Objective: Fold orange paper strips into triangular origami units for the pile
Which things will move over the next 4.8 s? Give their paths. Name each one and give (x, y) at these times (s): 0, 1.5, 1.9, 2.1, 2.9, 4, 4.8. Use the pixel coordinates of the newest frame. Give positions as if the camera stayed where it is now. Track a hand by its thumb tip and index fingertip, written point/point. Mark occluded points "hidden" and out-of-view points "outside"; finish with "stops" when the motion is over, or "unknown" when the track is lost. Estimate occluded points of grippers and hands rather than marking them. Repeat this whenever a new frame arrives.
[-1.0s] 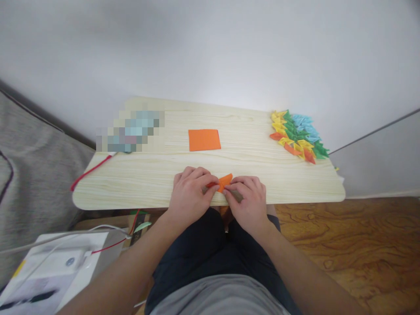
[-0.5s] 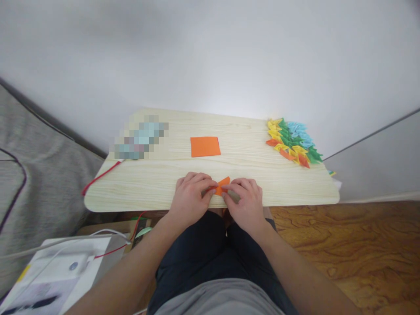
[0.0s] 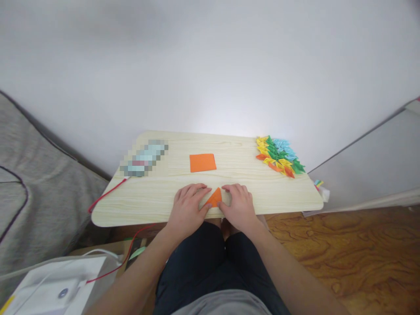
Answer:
folded orange origami paper: (215, 199) (234, 107) (226, 110) (228, 104) (232, 102) (228, 93) (227, 93)
left hand: (210, 203)/(211, 190) (229, 112)/(227, 118) (223, 101)/(222, 103) (222, 101)/(223, 102) (229, 106)/(228, 105) (225, 96)/(222, 95) (224, 102)/(222, 97)
right hand: (221, 202)/(221, 190) (236, 101)/(233, 114) (224, 103)/(225, 112) (226, 97)/(225, 106) (230, 94)/(230, 106) (237, 100)/(238, 103) (233, 102)/(234, 100)

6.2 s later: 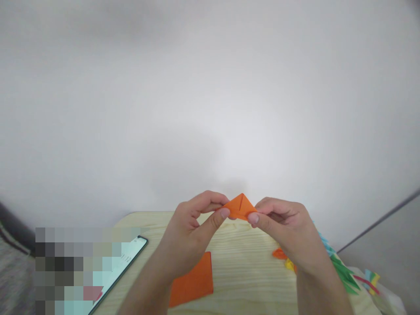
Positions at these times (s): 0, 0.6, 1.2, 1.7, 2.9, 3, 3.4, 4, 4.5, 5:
folded orange origami paper: (240, 207) (249, 205) (244, 204) (248, 203) (237, 200) stops
left hand: (228, 211)/(230, 207) (232, 211)/(230, 223) (231, 211)/(224, 228) (236, 216)/(230, 231) (230, 212)/(226, 206) (233, 216)/(226, 207) (237, 215)/(230, 213) (236, 213)/(228, 216) (234, 211)/(222, 213) (230, 209)/(221, 209)
right hand: (249, 216)/(252, 224) (248, 210)/(247, 218) (263, 196)/(256, 221) (251, 205)/(248, 210) (248, 217)/(252, 202) (247, 217)/(252, 209) (248, 213)/(249, 210) (248, 212)/(254, 216) (249, 213)/(256, 217) (252, 210)/(259, 198)

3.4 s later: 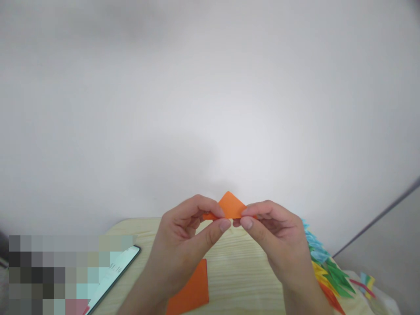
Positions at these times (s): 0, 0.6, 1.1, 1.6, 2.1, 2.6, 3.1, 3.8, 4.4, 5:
folded orange origami paper: (230, 207) (231, 208) (231, 208) (231, 208) (233, 208) (241, 213) (232, 210) (240, 203) (231, 226) (229, 228)
left hand: (230, 222)/(224, 220) (229, 220)/(222, 222) (227, 217)/(216, 220) (224, 215)/(215, 215) (221, 215)/(218, 204) (227, 216)/(226, 211) (223, 215)/(219, 218) (222, 212)/(220, 235) (229, 210)/(231, 212) (226, 206)/(225, 206)
right hand: (242, 220)/(242, 216) (242, 218)/(248, 222) (242, 219)/(250, 223) (245, 216)/(252, 205) (245, 215)/(250, 201) (241, 219)/(249, 200) (246, 215)/(250, 198) (240, 215)/(237, 219) (232, 233)/(234, 241) (230, 237)/(227, 235)

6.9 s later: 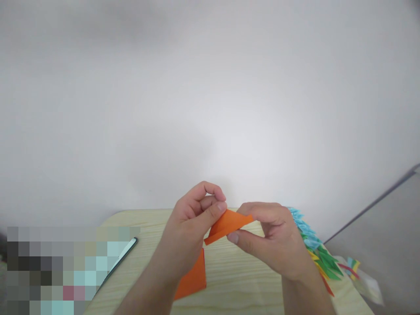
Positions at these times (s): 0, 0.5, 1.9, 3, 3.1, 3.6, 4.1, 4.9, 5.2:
folded orange origami paper: (227, 223) (238, 217) (246, 225) (229, 210) (228, 210) (226, 215) (234, 201) (230, 206) (229, 209)
left hand: (227, 201)/(223, 203) (228, 206)/(231, 199) (238, 218)/(240, 214) (223, 196)/(220, 199) (223, 196)/(219, 199) (224, 198)/(220, 194) (228, 198)/(229, 203) (229, 203)/(229, 208) (226, 202)/(225, 212)
right hand: (230, 234)/(228, 237) (241, 223)/(242, 226) (232, 220)/(238, 192) (234, 214)/(231, 199) (233, 215)/(231, 196) (233, 221)/(230, 212) (234, 205)/(235, 204) (234, 203)/(239, 205) (233, 202)/(238, 205)

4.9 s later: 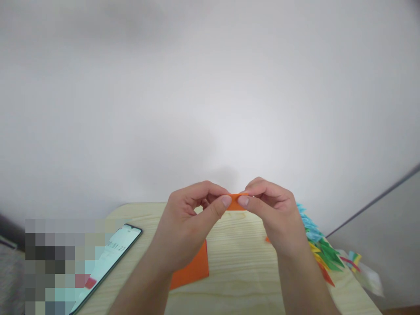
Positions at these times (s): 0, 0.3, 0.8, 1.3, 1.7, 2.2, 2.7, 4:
folded orange origami paper: (236, 202) (234, 206) (250, 210) (256, 274) outside outside hidden outside
left hand: (234, 198)/(234, 204) (231, 197)/(229, 208) (245, 204)/(245, 209) (244, 263)/(248, 273) outside outside unknown
right hand: (239, 199)/(244, 201) (238, 198)/(244, 201) (255, 206)/(255, 202) (266, 284)/(257, 262) outside outside unknown

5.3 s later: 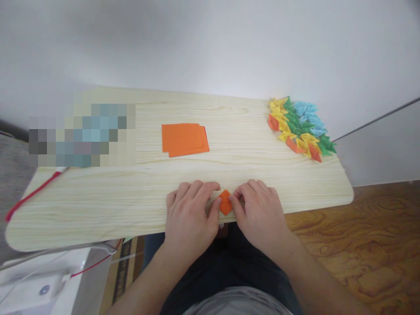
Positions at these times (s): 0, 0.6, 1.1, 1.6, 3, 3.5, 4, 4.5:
left hand: (218, 199)/(220, 195) (222, 198)/(226, 195) (221, 199)/(227, 194) (223, 193)/(218, 195) (213, 205)/(220, 206) (213, 206)/(217, 206) (213, 200)/(213, 202) (214, 195)/(210, 200)
right hand: (232, 196)/(237, 202) (237, 199)/(232, 198) (238, 198)/(238, 192) (228, 205)/(227, 201) (236, 203)/(226, 202) (230, 209)/(223, 202) (230, 200)/(231, 200) (231, 197)/(234, 200)

